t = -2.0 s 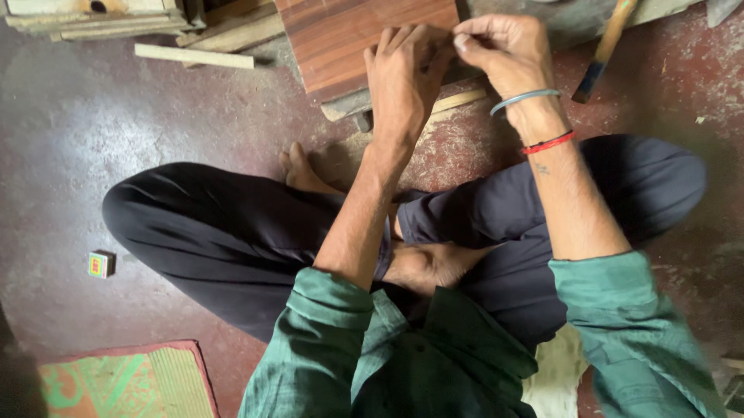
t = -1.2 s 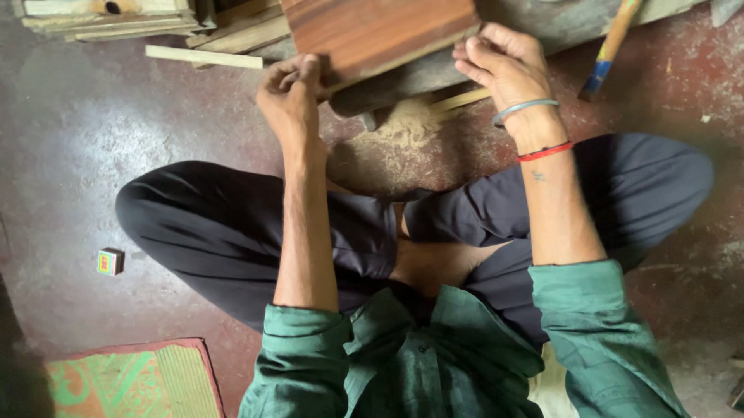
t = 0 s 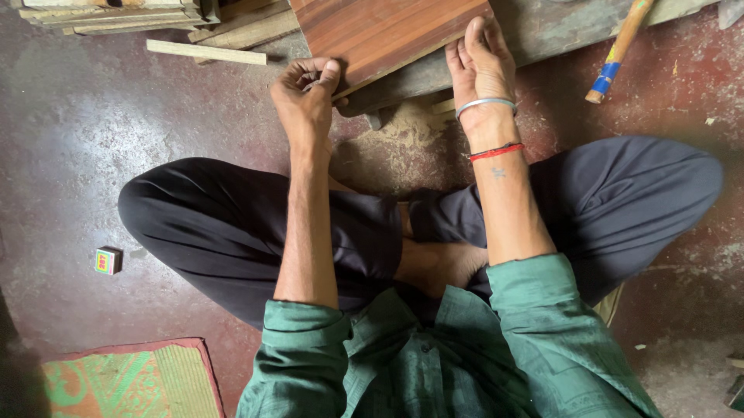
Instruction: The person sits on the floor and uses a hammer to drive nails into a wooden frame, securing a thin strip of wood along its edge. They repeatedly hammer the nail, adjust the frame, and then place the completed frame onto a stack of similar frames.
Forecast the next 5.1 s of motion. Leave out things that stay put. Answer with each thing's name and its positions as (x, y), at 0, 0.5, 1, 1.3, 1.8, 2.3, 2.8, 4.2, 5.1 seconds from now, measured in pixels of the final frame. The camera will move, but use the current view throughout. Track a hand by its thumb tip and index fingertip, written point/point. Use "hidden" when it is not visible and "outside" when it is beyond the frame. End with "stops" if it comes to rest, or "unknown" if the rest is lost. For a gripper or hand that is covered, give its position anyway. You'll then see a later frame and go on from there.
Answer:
reddish-brown wooden panel with edge strip: (389, 23) (389, 24) (391, 26) (390, 26) (396, 28) (408, 33) (413, 29) stops
small metal nail: hidden hidden hidden hidden hidden hidden hidden (464, 104) (473, 120)
left hand: (332, 65)/(328, 64) (333, 66)/(329, 65) (332, 68)/(330, 66) (333, 70)/(330, 69) (336, 72)/(332, 71) (348, 77)/(342, 78) (350, 57)/(345, 57) (459, 108)/(451, 99) (464, 130)/(464, 120)
right hand: (476, 30)/(481, 16) (476, 28)/(483, 10) (452, 35)/(477, 2) (452, 33)/(475, 3) (458, 48)/(481, 16) (495, 60)/(497, 38) (492, 49)/(503, 28) (469, 93)/(468, 90) (480, 119)/(477, 119)

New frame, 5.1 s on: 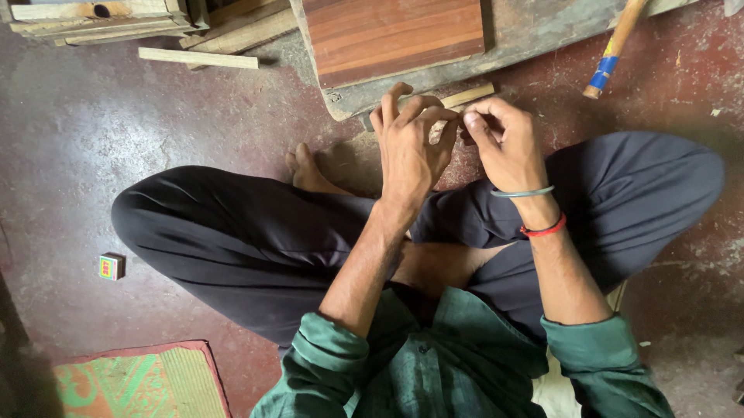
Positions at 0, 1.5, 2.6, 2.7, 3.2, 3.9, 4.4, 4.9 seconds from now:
hammer with blue-taped wooden handle: (621, 33) (636, 9) (487, 36) (494, 29) (524, 23) (518, 42) (493, 44) (502, 38)
small metal nail: (460, 115) (470, 48) (468, 46) (470, 46) (471, 47) (466, 46) (462, 47) (469, 46)
left hand: (452, 126)/(451, 116) (471, 53)/(461, 55) (468, 52)/(462, 46) (469, 54)/(461, 47) (470, 55)/(459, 51) (467, 54)/(453, 50) stops
right hand: (468, 114)/(465, 114) (609, 39)/(663, 1) (500, 65)/(508, 29) (503, 59)/(513, 20) (527, 53)/(540, 18) (510, 66)/(528, 36) (500, 64)/(505, 31) (507, 64)/(513, 29)

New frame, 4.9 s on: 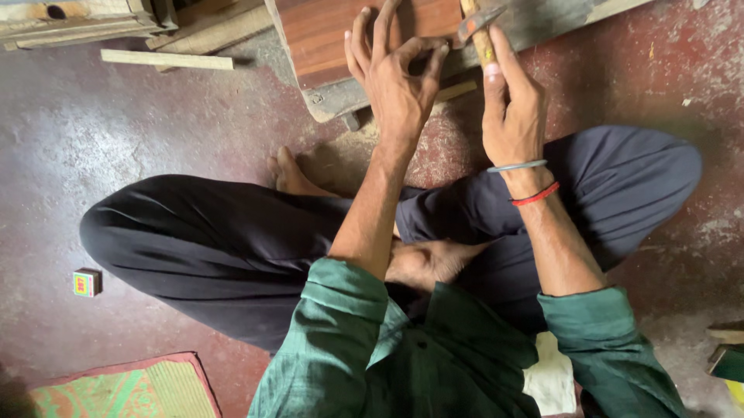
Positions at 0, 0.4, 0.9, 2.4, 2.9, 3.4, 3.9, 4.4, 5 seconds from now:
hammer with blue-taped wooden handle: (484, 46) (483, 41) (479, 22) (474, 41) (476, 43) (468, 49) (474, 45) (491, 40) (470, 47)
right hand: (488, 66)/(491, 29) (482, 63)/(483, 38) (449, 46)/(474, 11) (480, 63)/(487, 28) (479, 64)/(487, 29) (473, 68)/(481, 32) (478, 67)/(486, 30) (487, 62)/(496, 26) (475, 64)/(479, 28)

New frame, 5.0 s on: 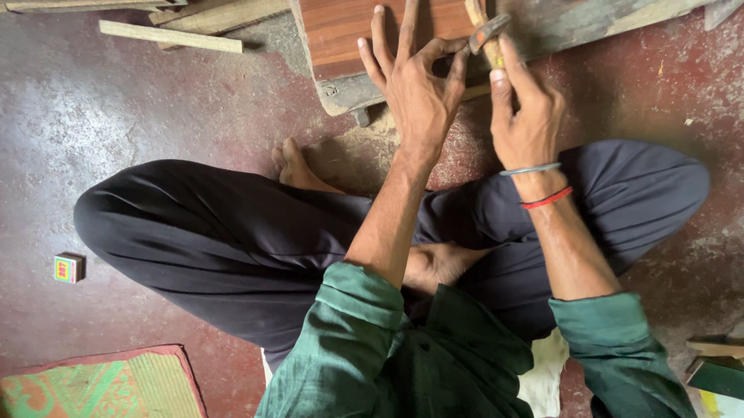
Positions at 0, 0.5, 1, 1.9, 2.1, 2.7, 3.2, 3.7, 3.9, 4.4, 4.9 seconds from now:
hammer with blue-taped wooden handle: (494, 52) (501, 47) (491, 47) (485, 52) (490, 47) (542, 65) (499, 60) (495, 49) (515, 43) (494, 44) (466, 61)
left hand: (462, 57)/(454, 55) (462, 52)/(453, 52) (462, 50)/(454, 47) (463, 46)/(454, 41) (461, 44)/(452, 42) (443, 54)/(447, 44) (432, 65)/(441, 42) (427, 60)/(441, 38) stops
right hand: (498, 69)/(504, 34) (502, 69)/(511, 36) (498, 70)/(503, 32) (502, 69)/(508, 31) (504, 65)/(511, 25) (547, 90)/(591, 40) (508, 75)/(540, 32) (503, 63)/(535, 14) (527, 65)/(565, 24) (504, 59)/(537, 14) (486, 69)/(514, 23)

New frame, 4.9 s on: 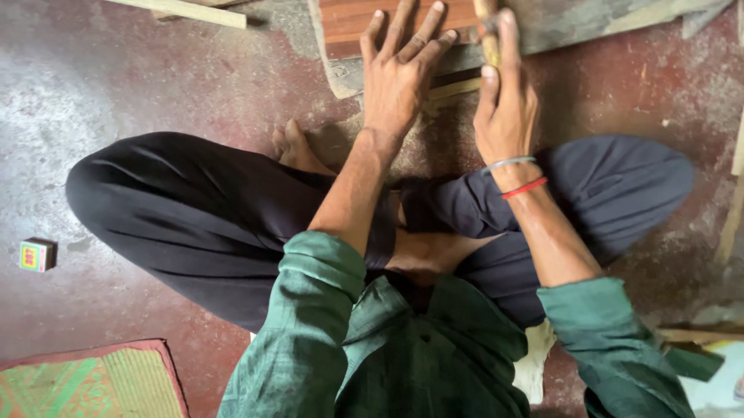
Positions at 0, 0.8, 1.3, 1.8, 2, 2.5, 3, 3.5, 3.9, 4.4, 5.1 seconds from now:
reddish-brown wooden panel with edge strip: (406, 12) (406, 12) (406, 12) (406, 12) (406, 12) (406, 12) (406, 12) (406, 12) (406, 12) (406, 12) outside
hammer with blue-taped wooden handle: (491, 46) (529, 43) (501, 50) (660, 3) outside (659, 27) stops
left hand: (436, 53)/(449, 30) (437, 50)/(451, 29) (440, 47)/(451, 29) (307, 31)/(294, 8) (307, 43)/(297, 39) (325, 51)/(322, 44) (324, 48)/(313, 40) (334, 40)/(316, 40) (329, 47)/(316, 45) (321, 57)/(308, 48) (329, 56)/(318, 36)
right hand: (499, 61)/(531, 16) (528, 56)/(581, 11) (494, 59)/(525, 7) (637, 12)/outside (615, 29)/outside (419, 174)/(411, 154) outside outside outside outside outside/(507, 1)

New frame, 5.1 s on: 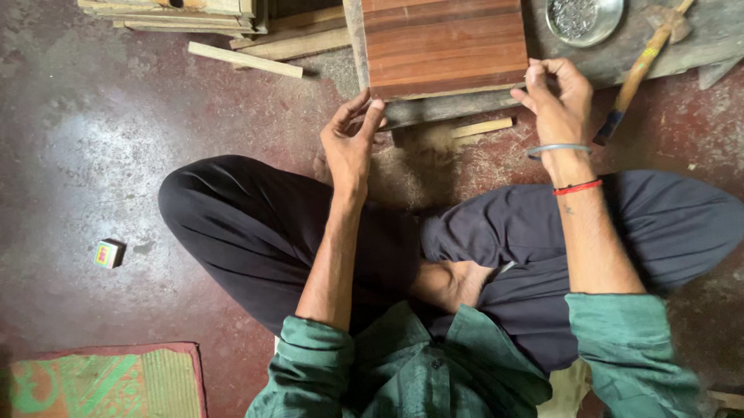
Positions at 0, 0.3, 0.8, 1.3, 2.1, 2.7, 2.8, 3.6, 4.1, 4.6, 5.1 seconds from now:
reddish-brown wooden panel with edge strip: (445, 35) (447, 41) (445, 49) (448, 52) (447, 57) (445, 61) (446, 61) (451, 64) (441, 64) stops
small metal nail: (531, 64) (532, 64) (529, 67) (531, 71) hidden hidden hidden hidden (423, 92) (404, 125) (412, 129)
left hand: (377, 107)/(369, 92) (374, 104)/(372, 95) (373, 107)/(369, 100) (376, 106)/(373, 97) (381, 101)/(388, 102) (377, 102)/(391, 107) (378, 102)/(392, 107) (388, 120)/(389, 130) (363, 121)/(357, 113) (389, 141)/(390, 127) (402, 136)/(398, 125)
right hand: (532, 66)/(526, 70) (535, 64)/(528, 70) (533, 68)/(525, 72) (534, 71)/(527, 76) (525, 72)/(524, 78) (523, 73)/(520, 81) (523, 74)/(521, 79) (530, 79)/(531, 82) (427, 90)/(425, 86) (411, 126)/(412, 111) (418, 131)/(420, 111)

